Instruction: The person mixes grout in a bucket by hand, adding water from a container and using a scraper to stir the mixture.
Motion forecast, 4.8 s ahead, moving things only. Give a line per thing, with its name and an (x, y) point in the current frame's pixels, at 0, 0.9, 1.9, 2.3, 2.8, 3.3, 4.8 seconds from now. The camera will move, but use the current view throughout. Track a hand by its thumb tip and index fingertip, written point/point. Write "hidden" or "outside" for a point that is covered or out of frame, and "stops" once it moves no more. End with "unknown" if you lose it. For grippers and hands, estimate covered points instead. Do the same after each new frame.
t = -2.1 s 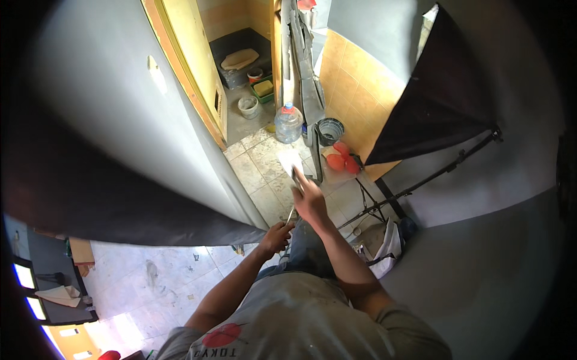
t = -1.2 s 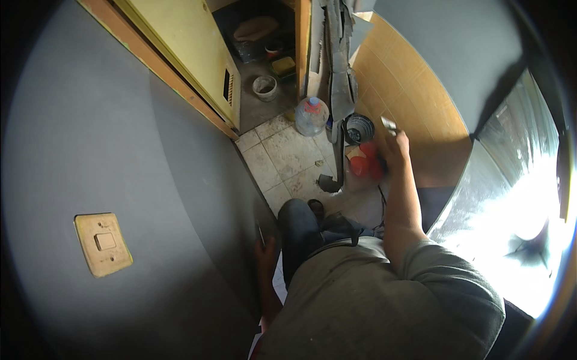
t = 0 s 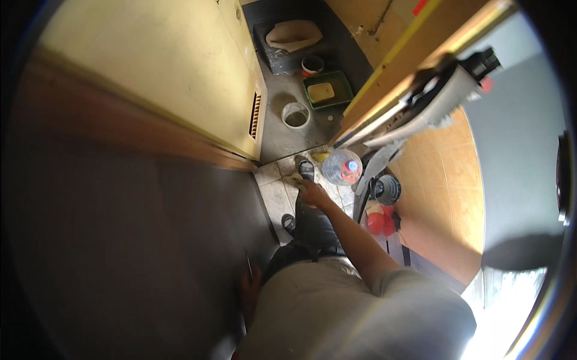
metal scraper: (294, 181) (297, 116) hidden hidden (295, 114) (296, 118) (295, 120)
yellow-handled screwdriver: (250, 267) (273, 119) (280, 119) stops
left hand: (259, 272)/(256, 273) (281, 122)/(275, 124) (282, 119)/(281, 121) (282, 119)/(281, 123) (279, 115)/(276, 119) stops
right hand: (300, 192)/(299, 180) (301, 118)/(302, 115) (293, 114)/(294, 115) (295, 116)/(295, 117) (295, 110)/(296, 111) (299, 117)/(299, 116) (298, 120)/(299, 120)

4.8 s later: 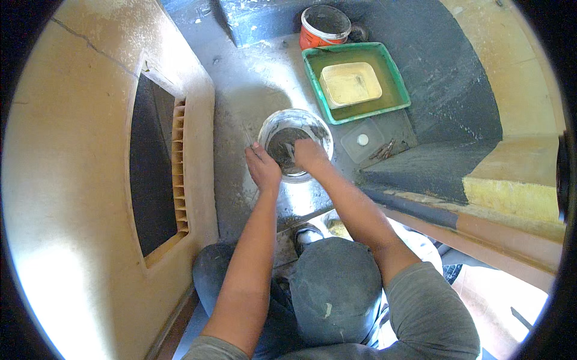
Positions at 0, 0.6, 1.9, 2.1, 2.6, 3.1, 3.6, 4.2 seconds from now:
metal scraper: (291, 150) (290, 144) (304, 147) (306, 148) hidden hidden hidden hidden
right hand: (299, 152)/(298, 150) (298, 148)/(299, 148) (307, 142)/(309, 142) (308, 140)/(310, 140) (306, 147)/(309, 144) (309, 156)/(312, 152) (306, 148)/(308, 148) (300, 153)/(303, 154)

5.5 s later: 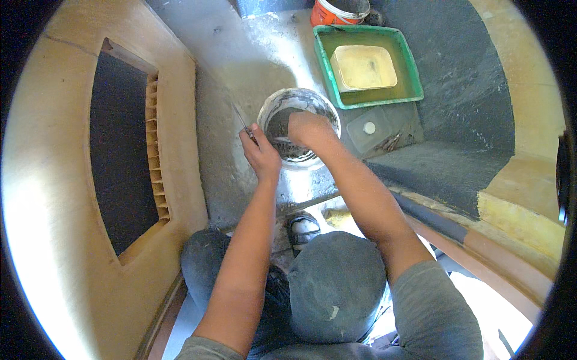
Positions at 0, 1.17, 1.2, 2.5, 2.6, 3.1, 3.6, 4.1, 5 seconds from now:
metal scraper: (285, 140) (287, 135) (287, 135) hidden hidden (308, 124) (308, 135) (314, 135) (314, 135)
pale yellow plastic container: (363, 68) (363, 68) (363, 68) (363, 68) (363, 68) (363, 68) (363, 68) (363, 68) (378, 72)
right hand: (298, 140)/(298, 138) (294, 146)/(294, 147) (294, 146)/(294, 145) (304, 141)/(305, 139) (306, 135)/(307, 134) (316, 109)/(317, 109) (318, 139)/(319, 135) (386, 72)/(401, 69) (402, 81)/(408, 71)

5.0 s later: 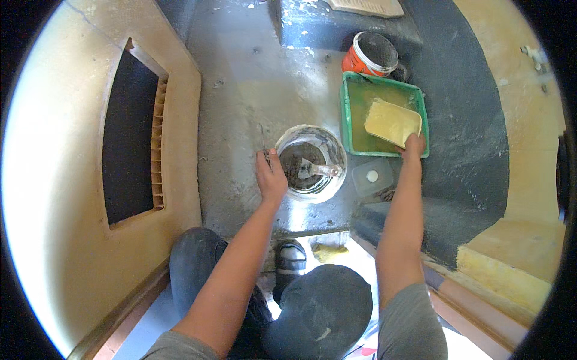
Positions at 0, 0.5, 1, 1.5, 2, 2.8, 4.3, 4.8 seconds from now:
metal scraper: (317, 169) (317, 169) (317, 169) (317, 169) (302, 154) hidden hidden (306, 165)
right hand: (413, 135)/(421, 126) (408, 161)/(415, 147) (420, 158)/(454, 141) (377, 137)/(385, 137) (312, 156)/(314, 157) (305, 171)/(307, 167) (310, 165)/(312, 164) (303, 179)/(305, 177)

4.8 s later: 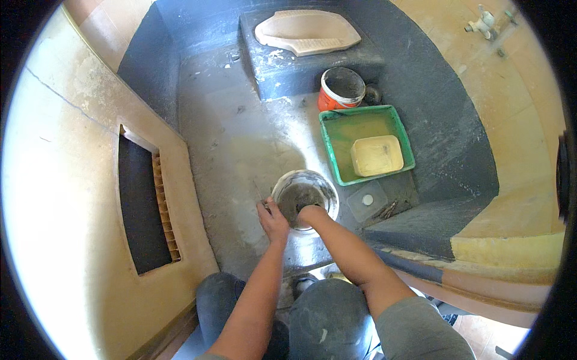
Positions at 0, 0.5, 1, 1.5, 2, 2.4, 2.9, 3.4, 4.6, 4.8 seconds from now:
metal scraper: (300, 207) (311, 204) (324, 201) (322, 198) (250, 179) (235, 159) (269, 197) (267, 178) (302, 212) (302, 241)
yellow-handled screwdriver: (265, 203) (266, 199) (262, 197) (251, 193) (237, 214) (252, 226) (232, 229) (206, 237) (229, 224) (230, 226)
white grout bucket: (304, 199) (304, 199) (301, 202) (293, 201) (268, 199) (257, 182) (273, 198) (285, 214) (307, 174) (299, 203)
left hand: (271, 198)/(269, 202) (274, 197)/(271, 201) (272, 194)/(266, 199) (256, 185)/(251, 191) (219, 189)/(234, 193) (234, 204)/(248, 210) (236, 221)/(245, 224) (206, 227)/(217, 227) (237, 215)/(241, 222) (241, 215)/(244, 222)
right hand: (301, 220)/(303, 217) (313, 199)/(315, 202) (329, 206)/(330, 190) (327, 216)/(327, 199) (257, 189)/(260, 172) (249, 167)/(246, 151) (284, 202)/(276, 185) (276, 193)/(275, 177) (315, 211)/(307, 204) (317, 240)/(307, 231)

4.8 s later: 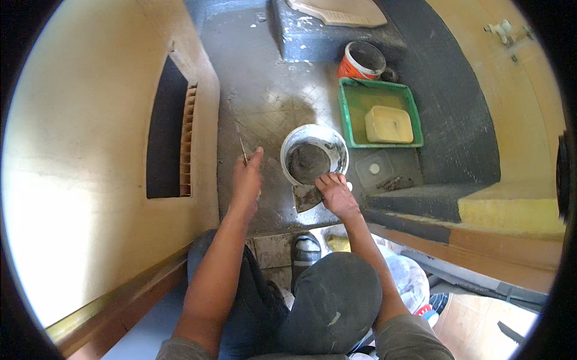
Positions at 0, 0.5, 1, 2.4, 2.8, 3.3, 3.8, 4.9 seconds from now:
metal scraper: (310, 196) (365, 138) (347, 184) hidden hidden (347, 203) stops
yellow-handled screwdriver: (246, 161) (265, 162) (282, 179) hidden hidden hidden hidden (342, 186)
white grout bucket: (314, 156) (318, 165) (318, 165) (320, 168) (320, 167) (316, 168) (319, 166) (298, 143)
left hand: (262, 150)/(261, 160) (273, 159)/(277, 164) (282, 167)/(291, 170) (295, 152)/(289, 150) (296, 151)/(290, 147) (291, 153)/(287, 150) (292, 151)/(288, 149) (270, 123)/(267, 130)
right hand: (327, 195)/(318, 184) (361, 150)/(368, 145) (352, 188)/(360, 181) (320, 176)/(319, 171) (319, 180)/(318, 175) (324, 172)/(323, 169) (327, 174)/(325, 172) (326, 178)/(332, 182)

